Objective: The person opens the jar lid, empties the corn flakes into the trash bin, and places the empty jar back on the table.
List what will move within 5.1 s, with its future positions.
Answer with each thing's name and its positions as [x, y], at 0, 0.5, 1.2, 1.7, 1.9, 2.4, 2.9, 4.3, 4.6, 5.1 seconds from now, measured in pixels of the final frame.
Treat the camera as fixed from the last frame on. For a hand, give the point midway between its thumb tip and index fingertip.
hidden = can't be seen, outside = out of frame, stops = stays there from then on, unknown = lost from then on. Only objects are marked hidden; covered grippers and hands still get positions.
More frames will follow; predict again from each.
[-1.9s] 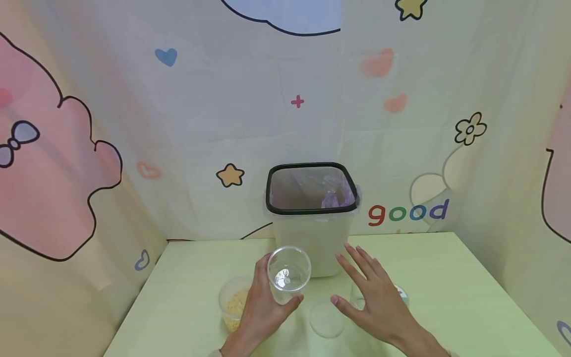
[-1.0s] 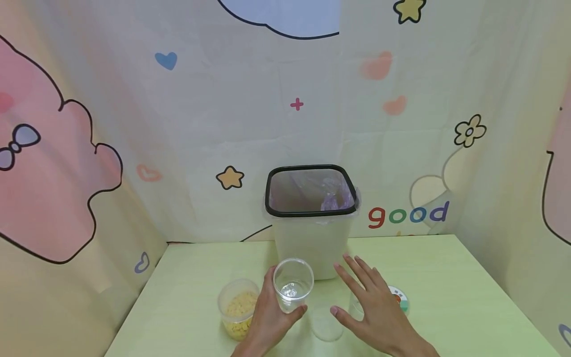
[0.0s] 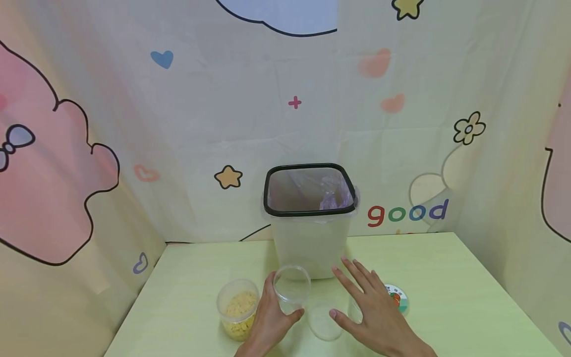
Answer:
left hand: [290, 283] [290, 287] [291, 290] [289, 292] [288, 290] [290, 283] [295, 279] [278, 274] [266, 274] [249, 277]
right hand: [330, 282] [330, 283] [329, 285] [326, 287] [327, 287] [326, 287] [325, 287] [316, 286] stops

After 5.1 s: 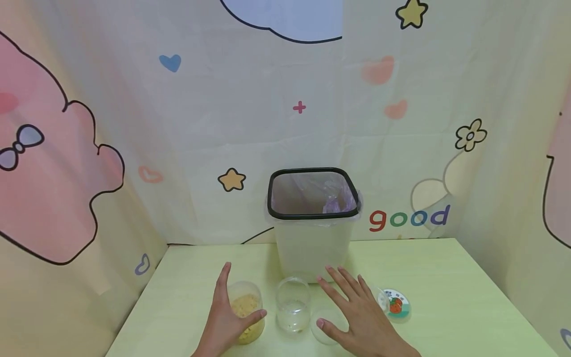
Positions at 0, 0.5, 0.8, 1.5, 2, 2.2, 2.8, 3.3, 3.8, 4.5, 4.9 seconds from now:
clear jar of corn flakes: [244, 312] [244, 312] [244, 312] [245, 314] [246, 315] [244, 315] [245, 312] [243, 304] [248, 295] [276, 278] [293, 279]
translucent round lid of the corn flakes jar: [243, 300] [243, 300] [243, 300] [241, 303] [241, 303] [241, 303] [241, 299] [241, 292] [250, 282] [283, 268] [301, 269]
left hand: [252, 279] [247, 286] [243, 291] [243, 299] [247, 302] [247, 301] [246, 297] [247, 289] [255, 280] [284, 267] [300, 267]

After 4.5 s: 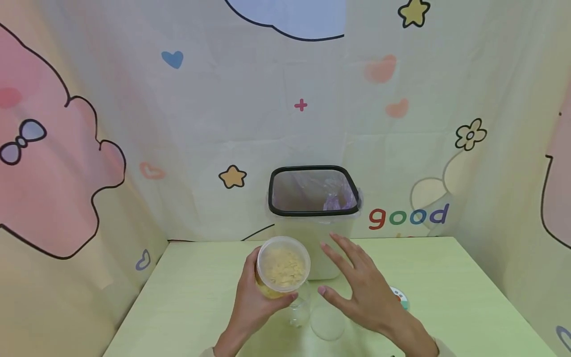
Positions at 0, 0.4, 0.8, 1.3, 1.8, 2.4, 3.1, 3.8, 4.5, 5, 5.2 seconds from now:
clear jar of corn flakes: [281, 270] [298, 270] [306, 271] stops
translucent round lid of the corn flakes jar: [284, 264] [302, 264] [315, 265] [323, 265] [326, 266] [328, 268] [326, 273] [326, 267] [325, 270] stops
left hand: [284, 264] [300, 264] [310, 263] [317, 265] [319, 264] [317, 266] stops
right hand: [320, 261] [318, 258] [314, 256] [313, 251] [317, 250] [316, 256] [314, 270] [317, 250] [311, 256] [313, 270] [315, 271]

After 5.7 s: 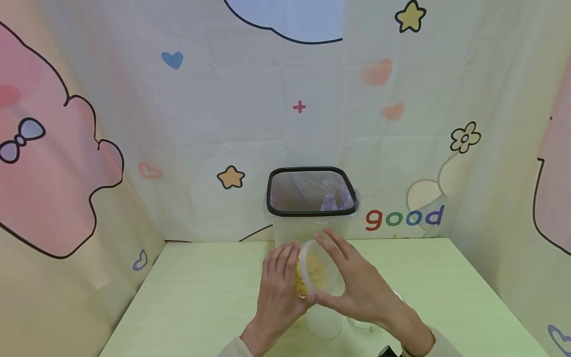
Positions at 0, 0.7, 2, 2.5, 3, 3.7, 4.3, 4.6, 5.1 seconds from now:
clear jar of corn flakes: [303, 274] [304, 273] [304, 272] [305, 272] [305, 273] [305, 275] [302, 272] [296, 269] [286, 268]
translucent round lid of the corn flakes jar: [321, 269] [322, 267] [320, 268] [322, 266] [322, 268] [323, 272] [330, 271] [334, 271] [332, 279]
left hand: [309, 263] [312, 264] [310, 264] [312, 266] [312, 264] [315, 268] [306, 263] [299, 261] [287, 260]
right hand: [312, 259] [310, 252] [312, 264] [312, 246] [310, 255] [312, 270] [316, 267] [319, 266] [317, 271]

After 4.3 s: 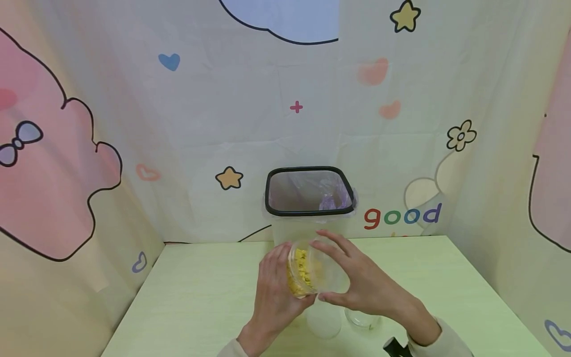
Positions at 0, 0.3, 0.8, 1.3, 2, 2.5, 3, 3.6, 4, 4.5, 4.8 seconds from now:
clear jar of corn flakes: [301, 271] [295, 268] [285, 267] [262, 267] [235, 270] [219, 272] [209, 274] [203, 276] stops
translucent round lid of the corn flakes jar: [328, 270] [333, 270] [331, 277] [318, 290] [293, 307] [275, 313] [260, 322] [249, 333] stops
left hand: [305, 262] [297, 261] [286, 259] [266, 259] [241, 264] [226, 266] [216, 268] [210, 270] stops
right hand: [315, 265] [318, 265] [315, 270] [304, 285] [280, 303] [265, 310] [251, 319] [241, 332] [244, 334] stops

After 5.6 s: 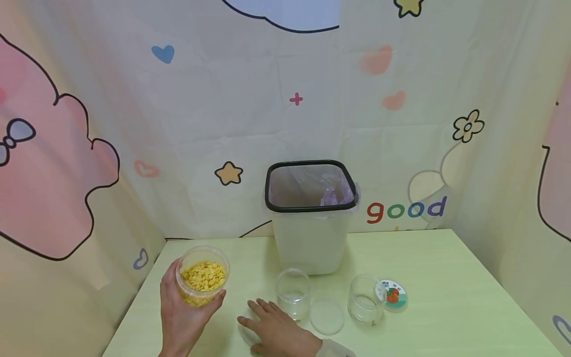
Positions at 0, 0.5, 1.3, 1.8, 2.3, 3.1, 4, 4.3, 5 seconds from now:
clear jar of corn flakes: [203, 278] [202, 277] [203, 271] [209, 265] [223, 256] [245, 236] [258, 212] [263, 203] [271, 183]
left hand: [209, 270] [208, 270] [210, 265] [217, 259] [230, 251] [249, 232] [261, 209] [265, 201] [272, 183]
right hand: [249, 325] [240, 327] [253, 311] [265, 290] [292, 256] [320, 215] [334, 184] [335, 181] [339, 175]

